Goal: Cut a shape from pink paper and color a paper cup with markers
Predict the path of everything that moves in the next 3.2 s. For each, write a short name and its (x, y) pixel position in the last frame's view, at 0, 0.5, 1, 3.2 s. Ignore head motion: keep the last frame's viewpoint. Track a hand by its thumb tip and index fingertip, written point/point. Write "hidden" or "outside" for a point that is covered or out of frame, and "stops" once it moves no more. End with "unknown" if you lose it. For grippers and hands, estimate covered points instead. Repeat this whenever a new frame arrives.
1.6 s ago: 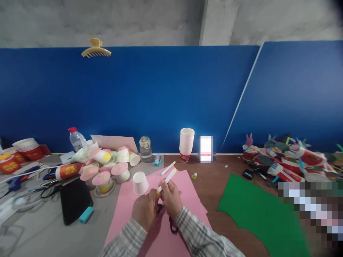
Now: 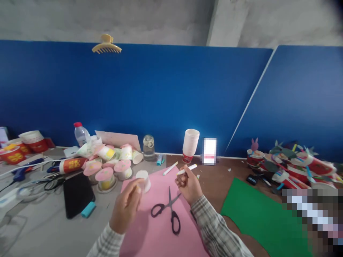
white paper cup: (143, 180) (142, 181) (141, 183) (150, 187)
white marker with yellow end: (186, 169) (175, 187) (172, 189) hidden
left hand: (138, 188)/(143, 182) (145, 193)/(137, 175) (143, 191)/(142, 183) (151, 191)/(153, 181)
right hand: (185, 163)/(182, 171) (167, 182)/(166, 177) (165, 185)/(166, 177) unknown

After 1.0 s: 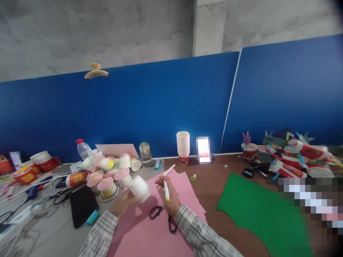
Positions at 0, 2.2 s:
white paper cup: (140, 188) (147, 191)
left hand: (142, 196)/(141, 188) (147, 194)/(150, 185)

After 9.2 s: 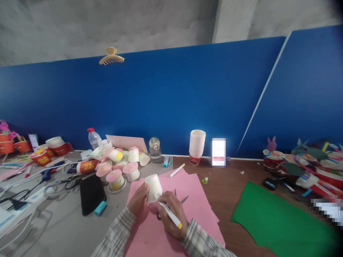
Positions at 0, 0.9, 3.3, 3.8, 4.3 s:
white marker with yellow end: (170, 213) (173, 210) (176, 207) (170, 215) (177, 205)
right hand: (160, 206)/(157, 204) (164, 202)/(162, 197) (166, 199)/(164, 197) (160, 208)/(157, 206) (167, 197)/(165, 193)

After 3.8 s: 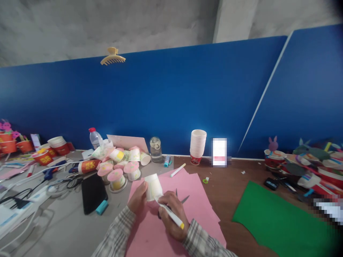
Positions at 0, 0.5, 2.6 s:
white marker with yellow end: (171, 214) (178, 204) (178, 204)
right hand: (161, 207)/(158, 205) (168, 196)/(166, 192) (168, 196)/(166, 192)

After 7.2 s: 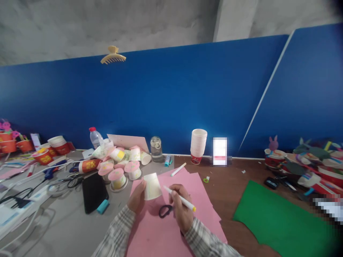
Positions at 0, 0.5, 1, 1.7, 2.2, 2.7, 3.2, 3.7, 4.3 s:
white paper cup: (152, 186) (154, 187) (165, 190) (164, 192) (159, 188) (161, 190) stops
white marker with yellow end: (181, 199) (174, 199) (177, 193) (174, 195) (176, 196) (177, 198) (178, 201) stops
left hand: (145, 181)/(152, 179) (146, 180)/(157, 180) (156, 193)/(158, 178) (166, 209)/(158, 178) (165, 196)/(155, 177) (164, 197)/(158, 178) stops
right hand: (173, 190)/(170, 190) (169, 199)/(167, 183) (170, 197)/(169, 183) (172, 197)/(167, 186) (170, 199)/(170, 183) unknown

